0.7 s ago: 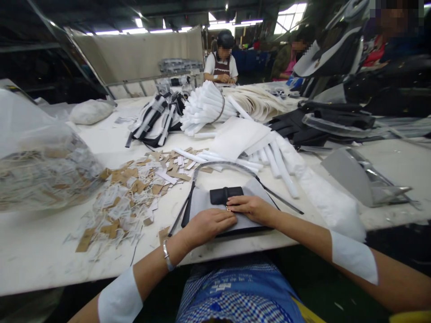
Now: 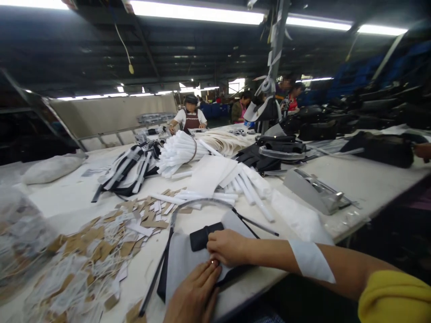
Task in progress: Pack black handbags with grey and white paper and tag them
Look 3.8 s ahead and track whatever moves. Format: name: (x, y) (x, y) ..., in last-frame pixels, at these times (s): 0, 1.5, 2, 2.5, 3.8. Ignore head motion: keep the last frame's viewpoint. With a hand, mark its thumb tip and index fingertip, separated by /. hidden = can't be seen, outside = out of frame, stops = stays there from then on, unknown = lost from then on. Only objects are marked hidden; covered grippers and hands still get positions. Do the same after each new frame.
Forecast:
short white foam pad: hidden hidden hidden (185, 168) (209, 259)
right hand: (213, 256)/(213, 254) (188, 164)/(189, 162) (183, 164)/(184, 161) (187, 169)/(192, 169) (225, 278)/(211, 255)

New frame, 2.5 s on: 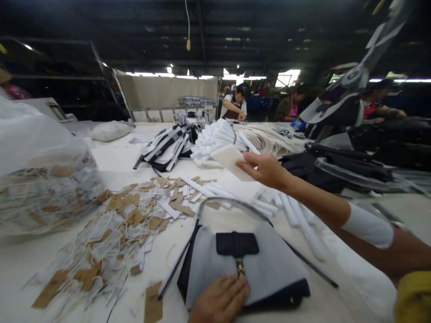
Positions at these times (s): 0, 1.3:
short white foam pad: (232, 163) (238, 278)
right hand: (238, 165)/(239, 166) (256, 312)/(241, 273)

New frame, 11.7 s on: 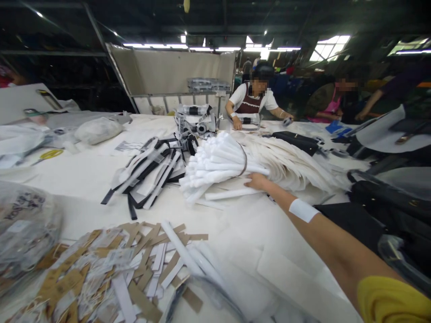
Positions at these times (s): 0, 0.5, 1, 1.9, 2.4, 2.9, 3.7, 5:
stack of white foam pads: hidden (298, 180) (293, 318) stops
right hand: (245, 183)/(246, 180) (319, 203)/(306, 193) outside outside outside outside outside outside

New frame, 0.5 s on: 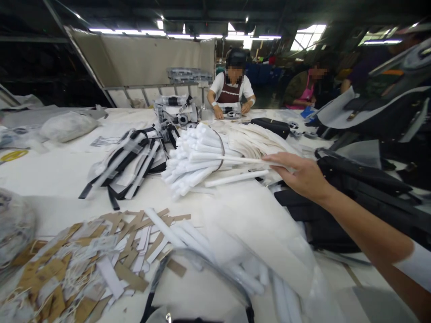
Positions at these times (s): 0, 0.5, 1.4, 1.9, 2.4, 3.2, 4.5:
stack of white foam pads: (259, 153) (256, 262) stops
right hand: (273, 168)/(263, 162) outside outside outside outside outside outside/(218, 312)

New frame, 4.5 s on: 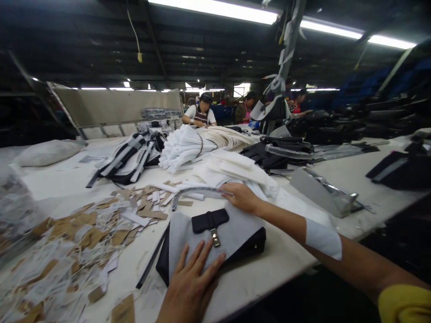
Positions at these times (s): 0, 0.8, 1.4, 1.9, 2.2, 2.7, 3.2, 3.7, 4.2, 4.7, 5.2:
black handbag with gold clasp: (212, 238) (214, 239) (211, 237) (212, 238) (211, 237) (212, 238) (218, 238) (212, 241) (214, 244) (216, 239) (218, 244)
long white foam pad: hidden (244, 176) (216, 237) (217, 236) (220, 238) (220, 239) (222, 235) (220, 239) (219, 238) (220, 235) (223, 237)
white foam tube: hidden hidden hidden hidden hidden hidden hidden hidden (277, 199) (287, 253) (230, 259)
left hand: (209, 272)/(225, 255) (209, 274)/(225, 255) (214, 279)/(223, 257) (212, 278)/(223, 255) (212, 278)/(224, 258) (207, 279)/(220, 259) (226, 265)/(230, 238) (216, 258)/(231, 240) (215, 256)/(231, 239) (213, 253)/(231, 235) (231, 267)/(234, 234)
right hand: (222, 194)/(218, 190) (253, 176)/(245, 169) (240, 245)/(213, 242) (228, 252)/(210, 248) (238, 250)/(215, 247) (240, 253)/(214, 249) (236, 255)/(214, 248) (274, 251)/(263, 248) (278, 207)/(277, 195) (358, 259)/(338, 244) (265, 251)/(263, 245)

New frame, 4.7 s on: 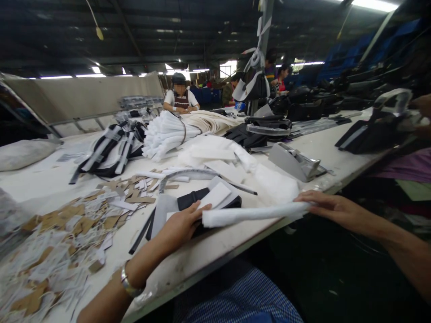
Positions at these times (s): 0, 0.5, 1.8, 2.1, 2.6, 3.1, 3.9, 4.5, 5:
black handbag with gold clasp: (197, 211) (197, 214) (197, 212) (196, 213) (193, 216) (183, 214) (183, 211) (180, 212) (184, 211)
grey wrapping paper sheet: (196, 212) (195, 213) (194, 216) (193, 216) (185, 217) (175, 218) (176, 214) (175, 214) (179, 213)
long white foam pad: (201, 207) (201, 207) (200, 208) (197, 210) (188, 212) (179, 208) (179, 206) (179, 204) (183, 207)
white foam tube: (256, 214) (208, 223) (199, 227) (197, 226) (190, 232) (185, 227) (186, 224) (182, 223) (188, 221)
translucent plastic strip: hidden hidden hidden hidden hidden hidden (266, 240) (230, 265) (227, 259)
left hand: (195, 222)/(210, 206) (208, 229)/(211, 205) (213, 222)/(218, 206) (209, 225)/(215, 209) (203, 227)/(206, 208) (187, 220)/(196, 201) (185, 218)/(194, 198) (186, 217)/(192, 197) (188, 218)/(198, 200)
right hand: (306, 208)/(294, 200) (237, 214)/(236, 209) (244, 210)/(242, 201) (231, 216)/(232, 210) (225, 213)/(225, 206) (262, 191)/(255, 185) (253, 221)/(248, 221) (210, 238)/(203, 219) (229, 211)/(224, 212)

